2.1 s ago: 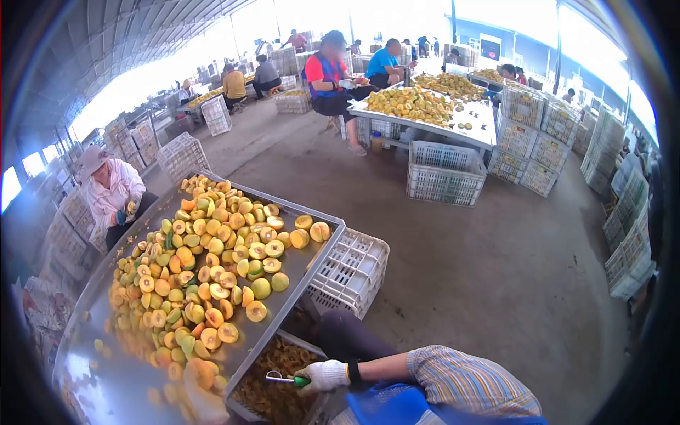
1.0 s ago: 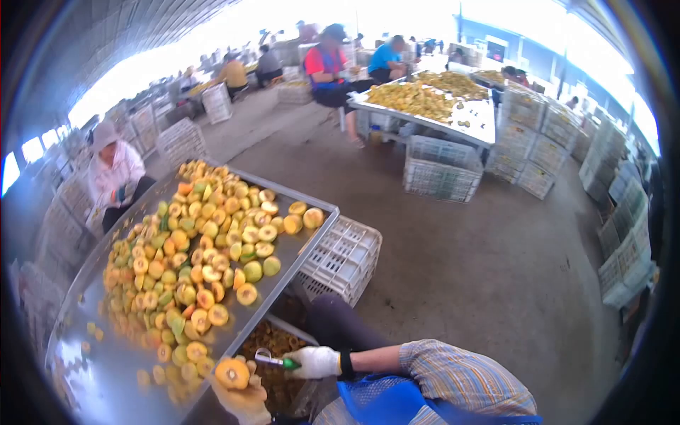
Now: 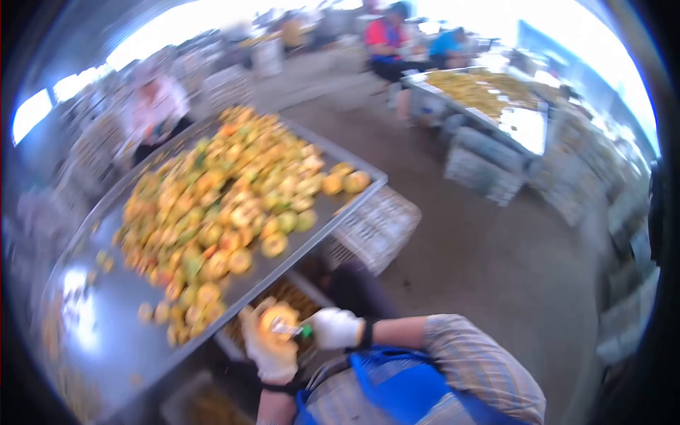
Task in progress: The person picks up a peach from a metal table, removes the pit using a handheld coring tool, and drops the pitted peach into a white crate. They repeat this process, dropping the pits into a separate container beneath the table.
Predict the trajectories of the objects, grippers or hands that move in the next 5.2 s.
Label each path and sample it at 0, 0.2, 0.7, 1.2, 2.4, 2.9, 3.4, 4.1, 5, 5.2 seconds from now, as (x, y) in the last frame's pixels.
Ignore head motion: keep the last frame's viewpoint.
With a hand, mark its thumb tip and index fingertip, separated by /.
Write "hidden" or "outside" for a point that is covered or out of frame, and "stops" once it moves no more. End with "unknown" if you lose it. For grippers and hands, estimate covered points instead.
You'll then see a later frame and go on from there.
green-handled coring tool: (297, 330) (294, 338) (292, 336) (295, 347) (285, 342) (289, 333) (281, 327) (272, 316) (296, 334) (296, 340)
orange-yellow peach half: (278, 322) (273, 324) (280, 328) (278, 330) (264, 322) (209, 328) hidden hidden hidden hidden
yellow peach half: hidden hidden hidden hidden hidden hidden hidden (215, 305) (269, 327) (270, 328)
left hand: (241, 314)/(269, 306) (236, 307)/(265, 307) (250, 310)/(278, 316) (236, 310)/(274, 313) (224, 304)/(256, 305) (176, 328)/(193, 316) (205, 311)/(188, 302) (209, 305)/(209, 295) (242, 315)/(262, 307) (239, 307)/(266, 313)
right hand: (314, 337)/(309, 335) (312, 351)/(308, 349) (309, 341)/(310, 338) (307, 378)/(300, 375) (293, 375)/(283, 375) (306, 338)/(305, 336) (293, 332)/(294, 325) (273, 331)/(270, 317) (306, 342)/(304, 337) (308, 346)/(306, 342)

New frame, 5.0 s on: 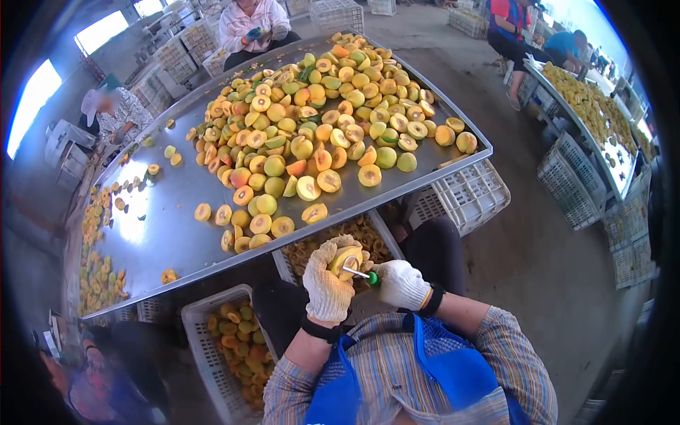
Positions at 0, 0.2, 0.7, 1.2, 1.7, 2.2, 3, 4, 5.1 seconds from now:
green-handled coring tool: (365, 276) (363, 282) (358, 293) (348, 262) (350, 290) (344, 288) (348, 268) (347, 273) (372, 270)
yellow peach half: (346, 261) (350, 264) (345, 274) (301, 251) (335, 276) (296, 251) hidden hidden hidden
yellow peach half: hidden hidden hidden hidden hidden hidden hidden (286, 242) (351, 259)
left hand: (322, 241)/(347, 238) (325, 231)/(351, 246) (342, 240)/(357, 262) (268, 237)/(293, 233) (301, 240)/(329, 255) (265, 238)/(289, 235) (318, 190)/(311, 173) (263, 231)/(284, 219) (318, 238)/(348, 237)
right hand: (373, 288)/(372, 282) (373, 293)/(371, 289) (352, 316)/(346, 305) (345, 279)/(349, 269) (356, 298)/(357, 288) (356, 300)/(354, 299) (368, 277)/(363, 274) (355, 287)/(355, 278) (378, 281)/(377, 275)

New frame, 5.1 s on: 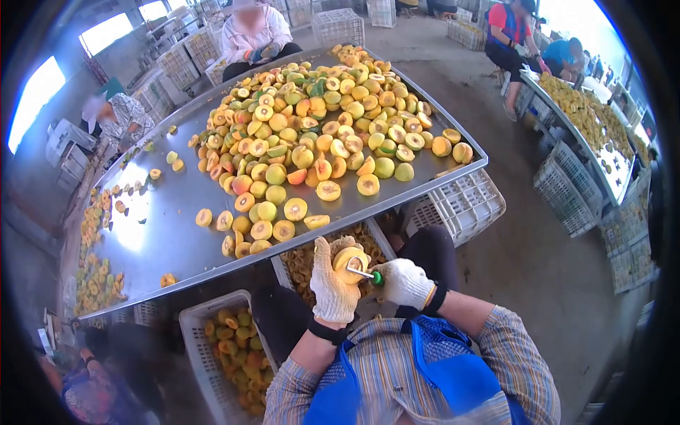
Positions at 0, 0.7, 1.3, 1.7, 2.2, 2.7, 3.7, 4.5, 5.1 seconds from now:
green-handled coring tool: (370, 275) (359, 287) (356, 305) (343, 308) (337, 276) (323, 282) (337, 274) (336, 290) (340, 293)
yellow peach half: (350, 263) (346, 269) (341, 290) (327, 289) (246, 292) hidden hidden hidden hidden
yellow peach half: (261, 229) (261, 229) (261, 229) (261, 229) (261, 229) (262, 246) (267, 292) (305, 280) (314, 281)
left hand: (318, 243)/(347, 242) (309, 243)/(345, 251) (321, 257)/(350, 283) (304, 247)/(336, 275) (213, 281)/(238, 275) (256, 229)/(244, 226) (249, 288)/(260, 271) (281, 273)/(300, 258) (280, 262)/(312, 262)
right hand: (376, 286)/(375, 281) (358, 300)/(363, 296) (347, 329)/(337, 315) (341, 333)/(330, 328) (341, 288)/(352, 283) (328, 295)/(333, 281) (331, 293)/(329, 273) (336, 302)/(335, 284) (341, 302)/(338, 293)

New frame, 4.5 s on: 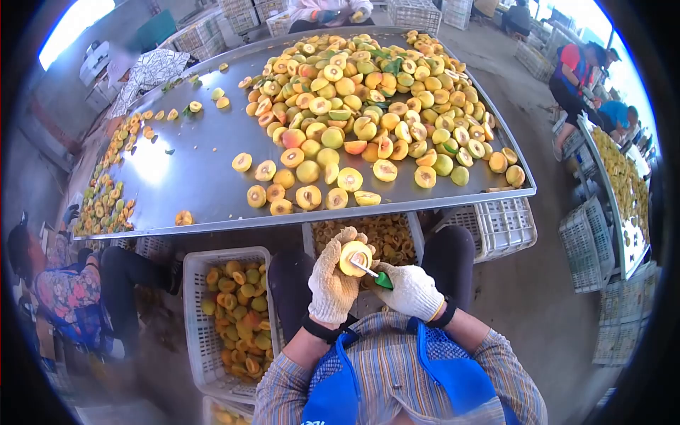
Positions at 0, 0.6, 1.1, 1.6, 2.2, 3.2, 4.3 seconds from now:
green-handled coring tool: (375, 275) (372, 278) (377, 268) (379, 277) (370, 279) (367, 275) (386, 251)
yellow peach half: (355, 258) (360, 261) (360, 256) (369, 264) (365, 263) (363, 258) (256, 273)
left hand: (330, 245)/(352, 233) (330, 232)/(362, 240) (323, 231)/(358, 236) (348, 230)/(372, 249) (339, 227)/(367, 243) (333, 228)/(366, 240) (226, 250)/(254, 257)
right hand: (373, 287)/(374, 268) (371, 288)/(370, 277) (384, 278)/(381, 270) (380, 282)/(380, 280) (366, 284)/(375, 284) (360, 282)/(365, 277) (392, 263)/(397, 257)

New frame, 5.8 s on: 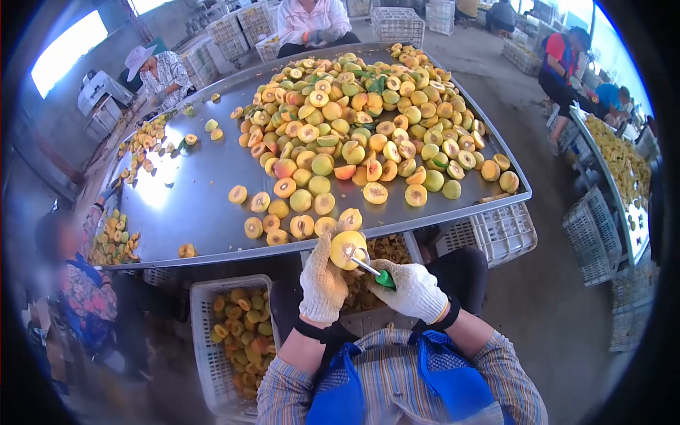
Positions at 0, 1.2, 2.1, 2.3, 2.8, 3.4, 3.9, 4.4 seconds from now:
green-handled coring tool: (377, 274) (384, 285) (374, 298) (382, 297) (386, 282) (377, 288) (378, 283) (383, 286)
pale yellow peach half: (347, 250) (372, 280) (369, 282) (373, 288) (267, 276) hidden hidden hidden
yellow peach half: hidden hidden hidden hidden hidden hidden (342, 258) (363, 268)
left hand: (318, 238)/(344, 230) (359, 268)/(369, 261) (331, 246)/(366, 265) (354, 246)/(378, 273) (274, 266)/(266, 270) (329, 219)/(321, 209) (322, 237)/(344, 235) (337, 247)/(361, 248)
right hand: (372, 287)/(372, 264) (395, 293)/(391, 288) (365, 314)/(372, 305) (389, 309)/(391, 306) (386, 300)/(390, 292) (380, 305)/(379, 293) (382, 298)/(376, 281) (389, 301)/(385, 281)

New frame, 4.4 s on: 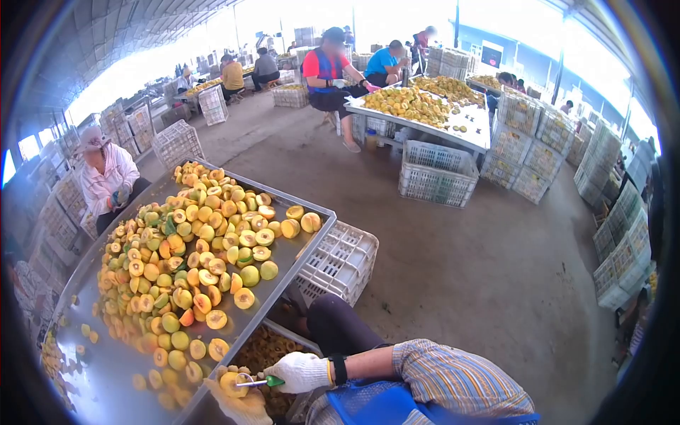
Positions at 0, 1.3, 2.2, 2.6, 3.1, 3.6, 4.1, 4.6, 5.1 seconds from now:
green-handled coring tool: (265, 382) (281, 387) (270, 379) (276, 384) (266, 384) (265, 374) (275, 380) (285, 390) (276, 387)
yellow peach half: (234, 384) (253, 388) outside hidden hidden hidden hidden hidden hidden
small yellow peach half: (197, 348) (197, 348) (197, 348) (197, 348) (184, 356) (231, 379) (247, 383) (253, 389) (219, 411)
left hand: (203, 383)/(221, 372) (219, 387)/(245, 374) (184, 419)/(194, 420) (193, 355)/(180, 348) (192, 355)/(185, 346) (201, 378)/(217, 364) (216, 381)/(237, 367) (216, 381)/(246, 376) (187, 405)/(209, 400)
right hand: (278, 389)/(264, 378) (293, 391)/(286, 386) (280, 392)/(285, 385) (287, 388)/(277, 381) (279, 389)/(278, 384) (272, 386)/(260, 370) (280, 388)/(275, 376) (292, 401)/(298, 394) (289, 409)/(281, 405)

